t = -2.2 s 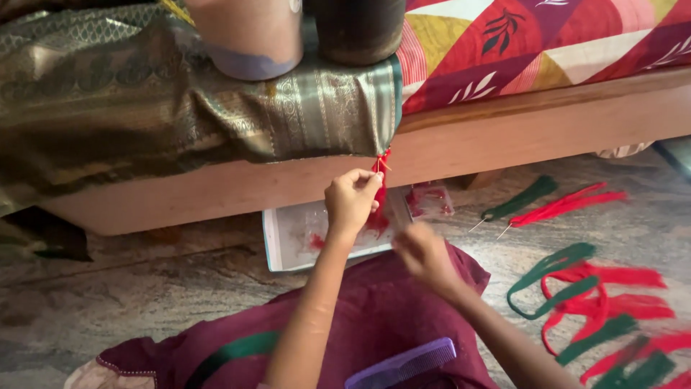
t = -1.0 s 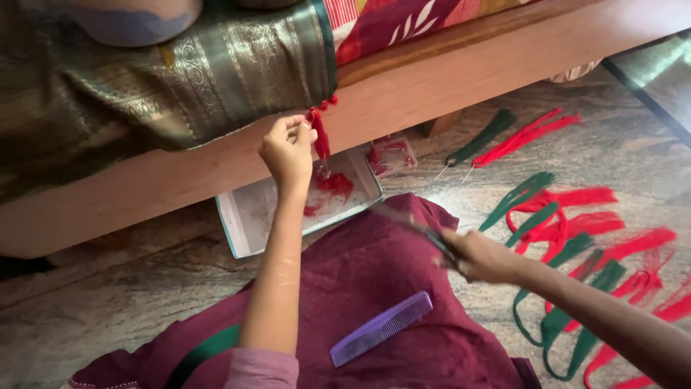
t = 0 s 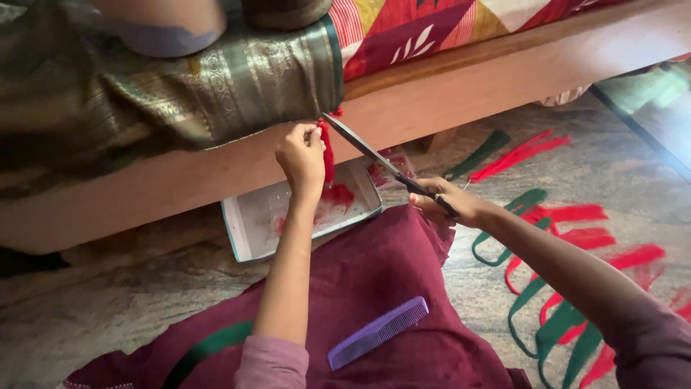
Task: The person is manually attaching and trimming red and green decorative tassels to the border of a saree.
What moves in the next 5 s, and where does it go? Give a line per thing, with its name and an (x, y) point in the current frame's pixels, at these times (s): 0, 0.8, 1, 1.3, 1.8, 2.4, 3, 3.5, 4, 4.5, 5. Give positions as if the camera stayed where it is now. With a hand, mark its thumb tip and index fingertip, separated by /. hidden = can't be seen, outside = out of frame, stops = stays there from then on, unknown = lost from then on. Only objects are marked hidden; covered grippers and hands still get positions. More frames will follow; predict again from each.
black-handled scissors: (397, 175) (391, 177) (391, 177) (391, 179) (401, 196) (413, 192) (415, 150) (415, 136) (394, 128) (399, 127) (397, 132)
red thread bundle with needle: (327, 157) (336, 158) (337, 157) (335, 158) (331, 151) (330, 158) (332, 177) (324, 179) stops
left hand: (318, 128)/(317, 129) (315, 132)/(317, 132) (315, 132)/(317, 133) (316, 134)/(317, 134) (311, 142)/(304, 135) (323, 132)/(325, 130) (327, 142)/(337, 147) (320, 141)/(333, 144) (316, 142)/(328, 143) stops
right hand: (411, 198)/(421, 205) (407, 197)/(421, 206) (407, 199)/(421, 207) (403, 205)/(413, 211) (414, 222)/(426, 228) (424, 216)/(436, 222) (441, 189)/(462, 169) (445, 173)/(457, 146) (424, 153)/(424, 132) (425, 156)/(434, 133) (425, 165)/(431, 142)

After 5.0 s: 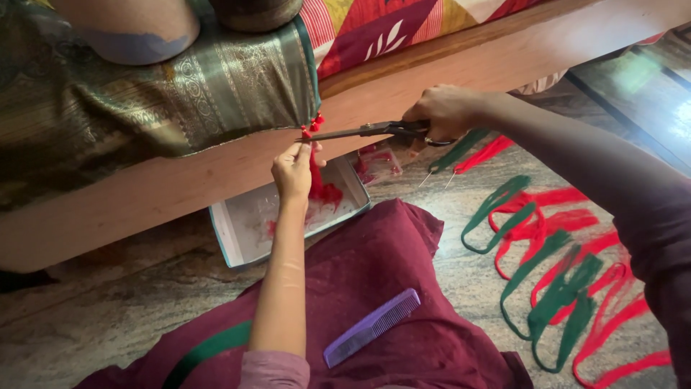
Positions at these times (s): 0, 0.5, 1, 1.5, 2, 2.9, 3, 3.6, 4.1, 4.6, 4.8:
black-handled scissors: (384, 129) (390, 141) (401, 281) hidden hidden hidden hidden hidden hidden hidden hidden
red thread bundle with needle: (315, 175) (319, 179) (297, 186) (304, 194) (352, 257) (341, 250) stops
left hand: (306, 143)/(317, 145) (309, 149)/(318, 150) (287, 162)/(298, 161) (287, 179)/(297, 176) (245, 206)/(252, 203) (311, 137)/(316, 140) (312, 137)/(318, 140) (319, 125)/(322, 124) (321, 125)/(331, 125) (326, 125)/(330, 121) (328, 125)/(332, 121)
right hand: (413, 159)/(418, 137) (421, 168)/(423, 149) (427, 311)/(432, 285) (317, 225)/(323, 182) (385, 262)/(390, 259) (339, 117)/(330, 113) (336, 115)/(328, 112) (340, 116)/(341, 103) (345, 102)/(341, 107) (342, 109)/(340, 110) (345, 110)/(344, 112)

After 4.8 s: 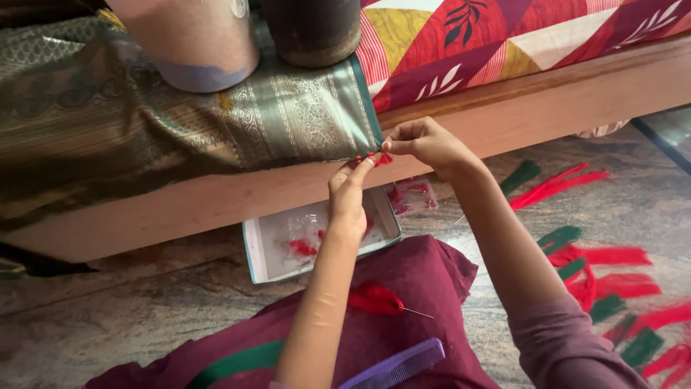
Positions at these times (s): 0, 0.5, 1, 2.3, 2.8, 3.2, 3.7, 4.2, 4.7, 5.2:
purple comb: (393, 366) (393, 366) (393, 366) (393, 366) (393, 366) (393, 366) (393, 366) (393, 366) (426, 356) (438, 260)
red thread bundle with needle: (376, 299) (376, 299) (376, 299) (310, 368) (309, 364) outside stops
green thread bundle with needle: (232, 363) (232, 363) (232, 363) (232, 363) (232, 363) (249, 360) (347, 281) (414, 240) (479, 208) (429, 290)
left hand: (368, 161)/(373, 157) (342, 162)/(366, 155) (318, 161)/(377, 151) outside/(210, 375) outside (205, 327)/(188, 287) (334, 238)/(339, 217) (437, 200)/(445, 194) (450, 225)/(460, 221) (398, 329)/(406, 324)
right hand: (387, 147)/(386, 148) (396, 152)/(396, 156) (398, 145)/(393, 147) outside outside (244, 327)/(235, 311) (354, 244)/(353, 233) (411, 307)/(424, 306) (453, 370)/(451, 361) (461, 284)/(458, 272)

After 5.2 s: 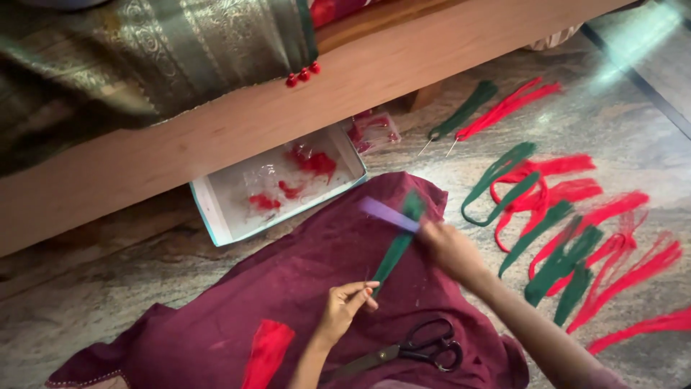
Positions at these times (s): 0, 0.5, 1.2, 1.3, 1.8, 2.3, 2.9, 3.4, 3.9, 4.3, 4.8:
purple comb: (397, 218) (432, 189) (391, 274) (404, 258) (404, 263) (452, 218) (365, 322) stops
green thread bundle with needle: (395, 249) (380, 262) (376, 261) (375, 262) (370, 262) (373, 260) (381, 240) (352, 187) (329, 177) stops
left hand: (367, 290)/(375, 284) (329, 294)/(329, 282) (327, 296)/(326, 286) (328, 296)/(328, 287) (326, 298)/(325, 286) (326, 296)/(325, 286) (353, 199)/(353, 192) (290, 112)/(294, 110) (297, 118)/(299, 117) stops
right hand: (426, 239)/(424, 228) (435, 220)/(440, 218) (439, 298)/(417, 276) (449, 281)/(431, 258) (446, 297)/(430, 266) (470, 251)/(474, 253) (355, 190)/(353, 187) (322, 149)/(319, 145) (313, 127)/(312, 126) stops

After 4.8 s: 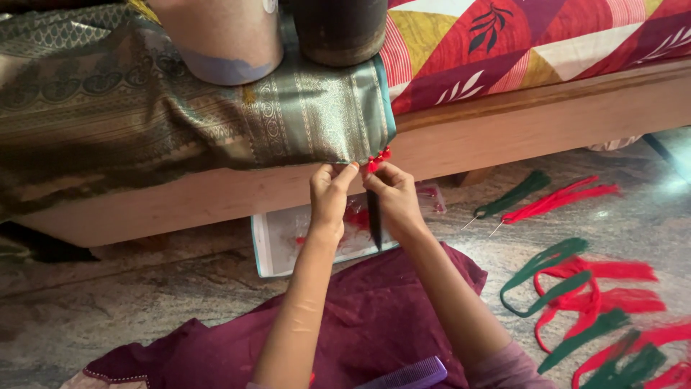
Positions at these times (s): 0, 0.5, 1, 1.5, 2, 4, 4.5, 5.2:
green thread bundle with needle: (374, 218) (358, 215) (363, 212) (353, 217) (358, 180) (362, 120) (372, 113) (397, 189)
left hand: (352, 165)/(354, 163) (347, 160)/(350, 164) (353, 160)/(355, 161) (342, 145)/(355, 158) (348, 173)/(337, 169) (344, 162)/(365, 153) (354, 161)/(373, 158) (355, 166)/(345, 161)
right hand: (365, 174)/(363, 173) (358, 172)/(354, 169) (365, 167)/(368, 134) (358, 165)/(351, 169) (373, 155)/(369, 152) unknown

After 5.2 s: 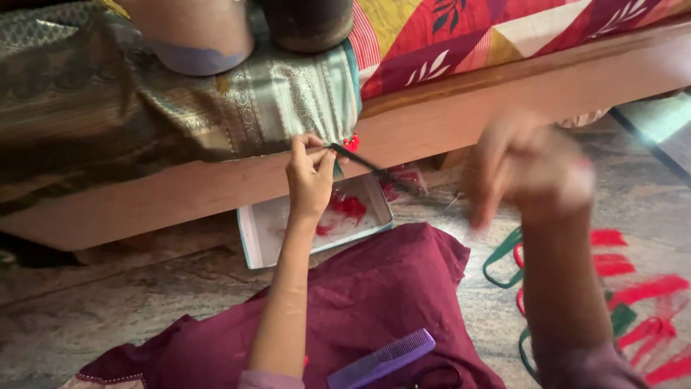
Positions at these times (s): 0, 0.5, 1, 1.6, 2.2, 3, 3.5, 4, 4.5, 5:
purple comb: (381, 361) (381, 361) (381, 361) (381, 361) (373, 361) (393, 143) (409, 186) (408, 192) (388, 326) (388, 326)
green thread bundle with needle: (369, 166) (335, 208) (334, 164) (348, 187) (337, 179) (341, 188) (343, 193) (337, 193) (329, 206) (342, 168)
left hand: (332, 150)/(321, 145) (326, 148)/(313, 157) (328, 159)/(317, 159) (333, 147)/(338, 150) (330, 143)/(335, 145) (333, 148)/(338, 151) (332, 150)/(339, 151) (331, 152)/(341, 157) (336, 159)/(345, 160) (339, 170)/(342, 164)
right hand: (506, 165)/(489, 172) (340, 253)/(341, 255) (330, 141)/(329, 147) (337, 159)/(333, 162) (376, 370)/(358, 355) (389, 161)/(367, 150) (394, 170)/(382, 162) (388, 186)/(371, 183) (375, 227)/(371, 217) (346, 161)/(343, 167)

